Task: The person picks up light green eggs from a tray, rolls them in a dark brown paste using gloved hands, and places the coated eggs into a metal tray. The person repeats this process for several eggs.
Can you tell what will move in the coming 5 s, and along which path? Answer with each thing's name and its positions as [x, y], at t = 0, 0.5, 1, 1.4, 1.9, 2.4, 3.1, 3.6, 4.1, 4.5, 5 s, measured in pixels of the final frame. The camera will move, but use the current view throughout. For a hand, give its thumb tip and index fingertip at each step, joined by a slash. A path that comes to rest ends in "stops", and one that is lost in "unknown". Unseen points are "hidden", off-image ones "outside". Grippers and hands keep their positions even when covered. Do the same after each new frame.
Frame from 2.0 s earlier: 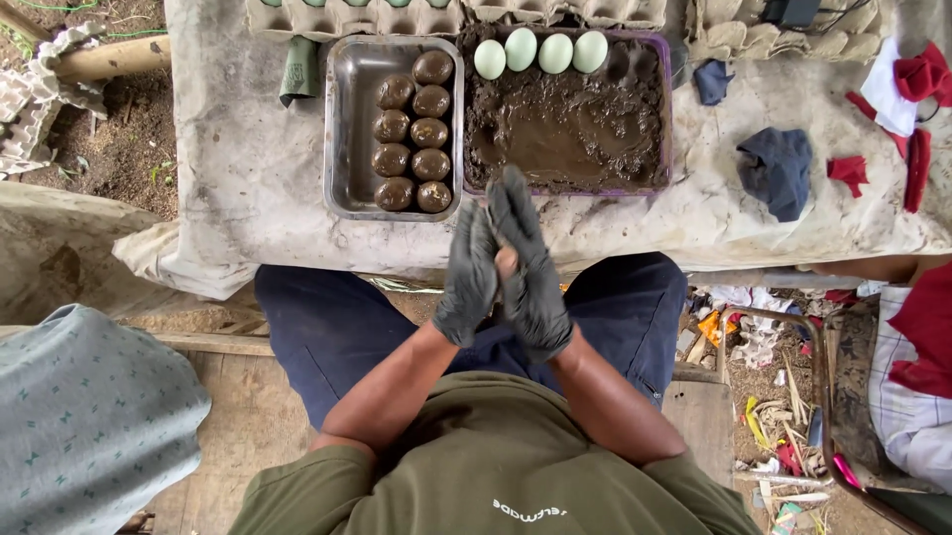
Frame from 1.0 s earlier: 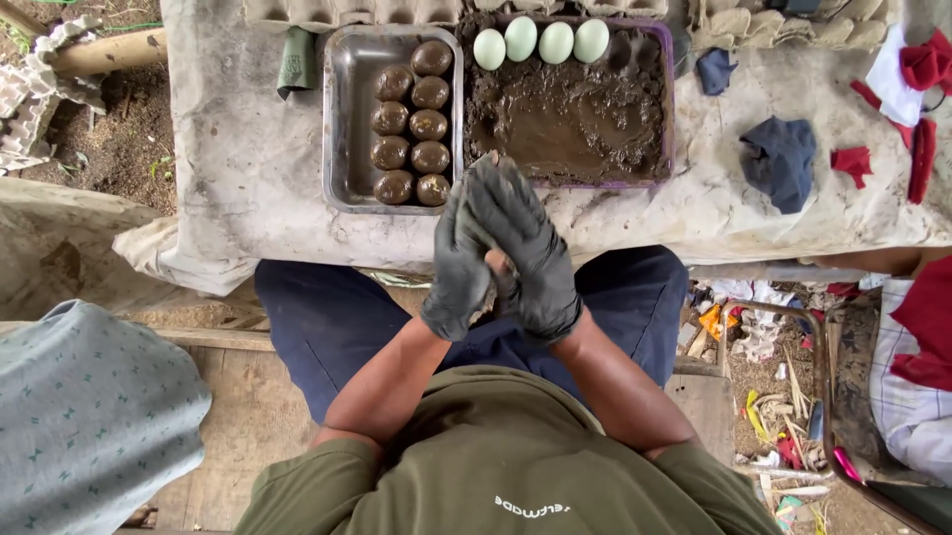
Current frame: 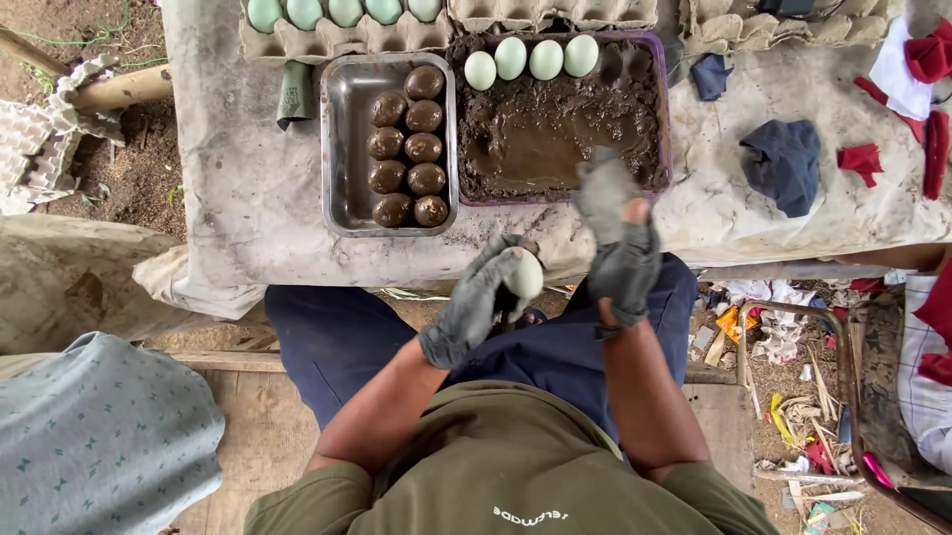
pale green egg: [522, 273] [480, 94] [504, 14] [548, 3] [624, 40] [617, 54] [607, 52] stops
blue-green egg: [265, 13] [265, 13] [265, 13] [265, 13] [265, 13] [265, 13] [265, 13] [237, 9] [262, 10] outside [262, 10]
gray sandpaper piece: [605, 198] [776, 164] [752, 134] [742, 133] [749, 126] [745, 124] [711, 126] [702, 120] [722, 129] stops
left hand: [517, 245]/[531, 242] [475, 100]/[475, 76] [495, 17]/[488, 2] [537, 24]/outside [624, 60]/[614, 28] [599, 29]/[601, 45] outside [224, 31]/outside [257, 27]/outside outside [283, 45]/outside
right hand: [636, 181]/[623, 168] [796, 167]/[790, 153] [761, 138]/[755, 120] [751, 138]/[745, 123] [755, 133]/[749, 112] [750, 133]/[747, 112] [721, 128]/[716, 112] [709, 123]/[705, 106] [730, 133]/[726, 117] stops

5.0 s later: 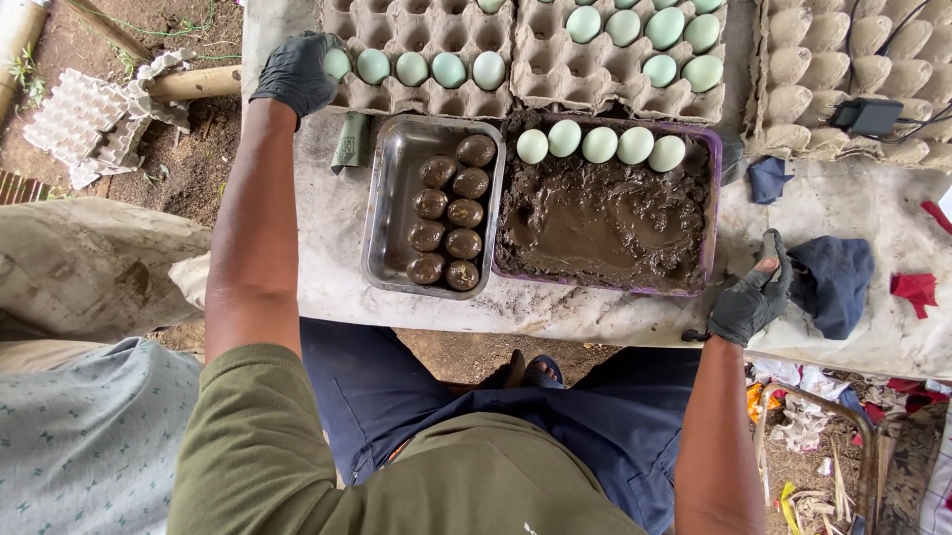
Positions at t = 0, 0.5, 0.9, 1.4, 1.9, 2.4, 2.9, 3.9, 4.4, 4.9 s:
whitish green egg: [488, 70] [488, 70] [486, 73] [471, 27] [462, 27] [525, 265] [517, 283] [498, 326] [527, 343] [519, 360]
gray sandpaper piece: [768, 251] [768, 251] [774, 256] [775, 256] [776, 255] [765, 279] [536, 364] [490, 425] [525, 383] [517, 405]
left hand: [349, 100]/[342, 53] [466, 59]/[449, 43] [459, 65]/[485, 54] [470, 26]/[468, 4] [448, 19]/[471, 9] [515, 228]/[532, 231] [539, 340]/[552, 319] [484, 298]/[488, 279] [533, 339]/[531, 317] [503, 339]/[521, 318]
right hand: [775, 259]/[772, 237] [775, 261]/[773, 239] [778, 264]/[775, 240] [779, 265]/[778, 240] [781, 264]/[779, 239] [761, 311]/[783, 277] [539, 375]/[548, 312] [463, 440]/[486, 376] [508, 399]/[530, 340] [518, 450]/[541, 348]

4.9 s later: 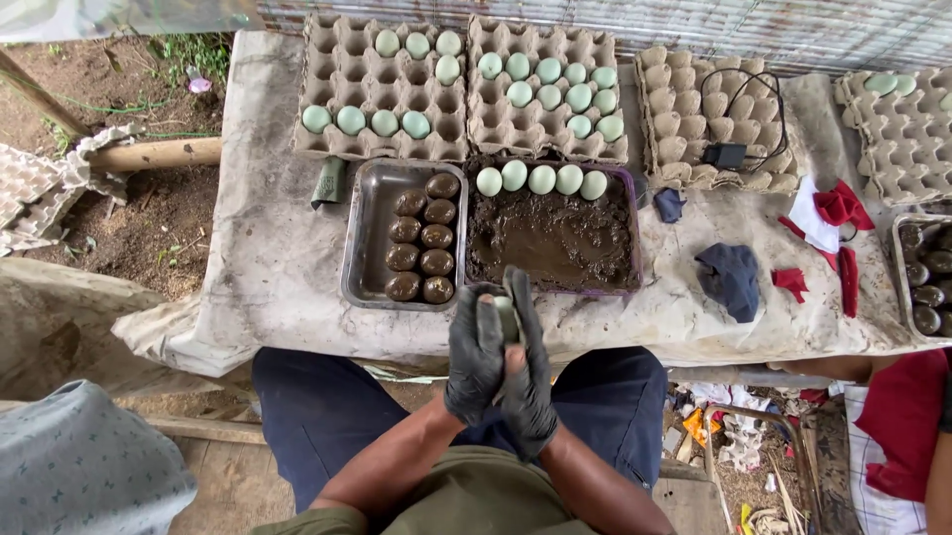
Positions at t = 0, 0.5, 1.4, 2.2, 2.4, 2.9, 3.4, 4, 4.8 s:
whitish green egg: [501, 317] [488, 292] [506, 324] [484, 303] [497, 321] [488, 300] [495, 319] [492, 317] [495, 291]
gray sandpaper piece: [512, 321] [495, 354] [517, 323] [512, 322] [510, 322] [493, 343] [507, 323] [504, 311] [514, 301]
left hand: [489, 293]/[500, 282] [471, 274]/[486, 262] [498, 327]/[497, 302] [463, 284]/[487, 284] [484, 309]/[492, 302] [467, 286]/[485, 282] [489, 299]/[495, 291] [472, 292]/[498, 282] [478, 272]/[493, 263]
right hand: [518, 351]/[524, 279] [481, 363]/[497, 306] [523, 350]/[512, 283] [479, 349]/[488, 308] [501, 322]/[506, 281] [481, 337]/[480, 300] [509, 319]/[495, 297] [511, 315]/[492, 278] [495, 337]/[487, 288]

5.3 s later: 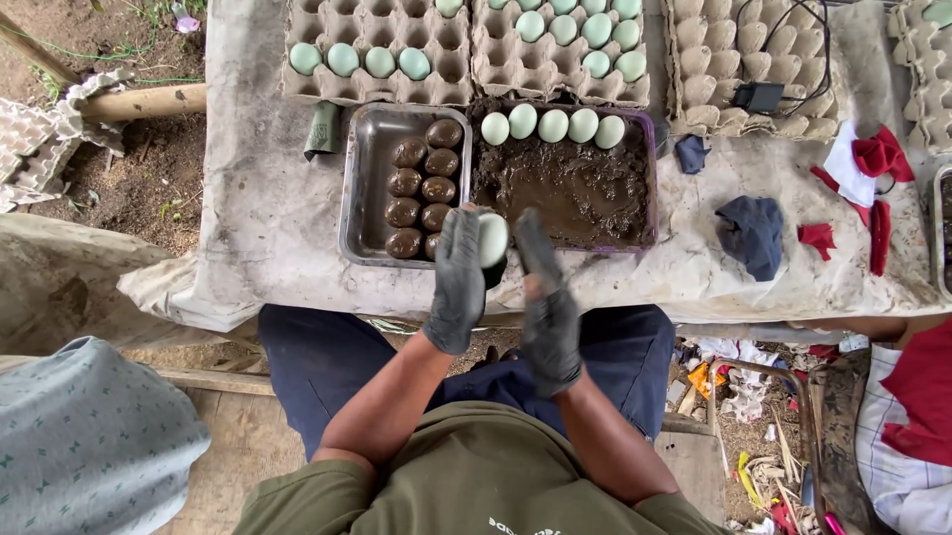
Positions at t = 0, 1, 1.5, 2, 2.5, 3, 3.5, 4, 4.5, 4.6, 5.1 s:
whitish green egg: [489, 239] [522, 283] [505, 246] [520, 268] [504, 259] [490, 252] [503, 260] [517, 271] [489, 256] [491, 262] [518, 284]
gray sandpaper piece: [525, 257] [526, 252] [519, 274] [523, 241] [503, 270] [488, 294] [522, 252] [522, 248] [506, 281] [524, 273] [524, 261]
left hand: [465, 209]/[483, 207] [503, 244]/[527, 258] [512, 285]/[483, 221] [519, 260]/[524, 246] [467, 224]/[492, 224] [467, 232]/[490, 230] [521, 263]/[525, 256] [527, 260]/[529, 261] [463, 227]/[483, 228] [503, 236]/[497, 233] [515, 273]/[520, 264]
right hand: [515, 259]/[510, 225] [531, 260]/[515, 214] [508, 271]/[505, 229] [510, 279]/[525, 219] [488, 298]/[481, 251] [478, 322]/[477, 261] [521, 282]/[517, 236] [542, 261]/[520, 226] [509, 299]/[498, 263] [520, 280]/[512, 255] [545, 269]/[508, 245]

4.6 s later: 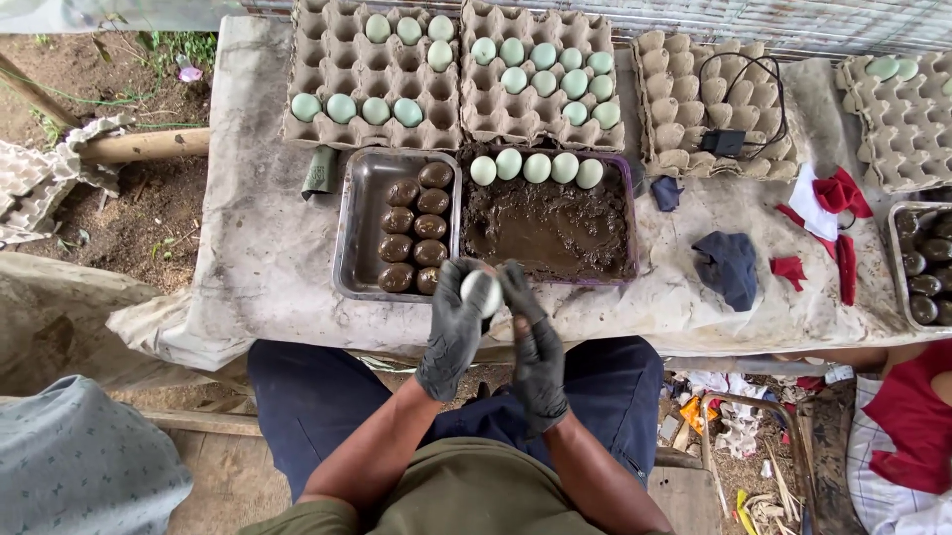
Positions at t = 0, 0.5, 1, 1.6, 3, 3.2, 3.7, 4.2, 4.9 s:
whitish green egg: [480, 293] [507, 313] [489, 274] [504, 303] [506, 280] [498, 290] [517, 316] [492, 276] [491, 271]
gray sandpaper piece: [512, 302] [512, 290] [491, 300] [517, 262] [512, 303] [511, 292] [525, 271] [503, 291] [512, 286]
left hand: [492, 268]/[486, 266] [504, 303]/[508, 294] [480, 254]/[487, 255] [490, 272]/[503, 275] [502, 253]/[502, 247] [486, 259]/[507, 260] [545, 311]/[531, 294] [465, 251]/[498, 254] [478, 241]/[484, 240]
right hand: [508, 309]/[500, 285] [531, 297]/[497, 275] [495, 319]/[493, 273] [526, 261]/[509, 256] [545, 275]/[536, 245] [513, 305]/[500, 258] [535, 292]/[521, 282] [505, 297]/[489, 254] [497, 276]/[493, 250]

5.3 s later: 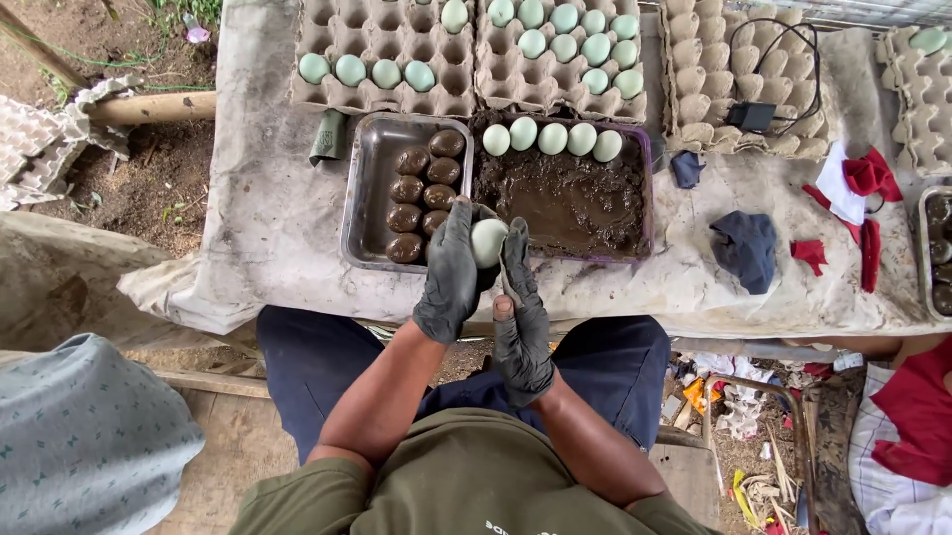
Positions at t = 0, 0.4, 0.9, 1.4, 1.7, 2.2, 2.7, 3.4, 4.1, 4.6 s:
gray sandpaper piece: [506, 278] [495, 279] [512, 267] [509, 275] [503, 280] [513, 275] [497, 265] [498, 294] [494, 298] [492, 300]
left hand: [457, 207]/[475, 206] [464, 201]/[483, 203] [486, 225]/[491, 223] [464, 206]/[476, 185] [447, 197]/[456, 176] [498, 246]/[502, 200] [488, 243]/[496, 228] [452, 212]/[458, 191] [470, 232]/[481, 222] [473, 236]/[466, 216]
right hand: [512, 258]/[506, 229] [495, 266]/[497, 218] [508, 284]/[505, 239] [507, 294]/[499, 238] [486, 294]/[499, 244] [511, 288]/[510, 233] [504, 291]/[490, 238] [491, 305]/[493, 255] [478, 310]/[476, 257] [489, 291]/[491, 249]

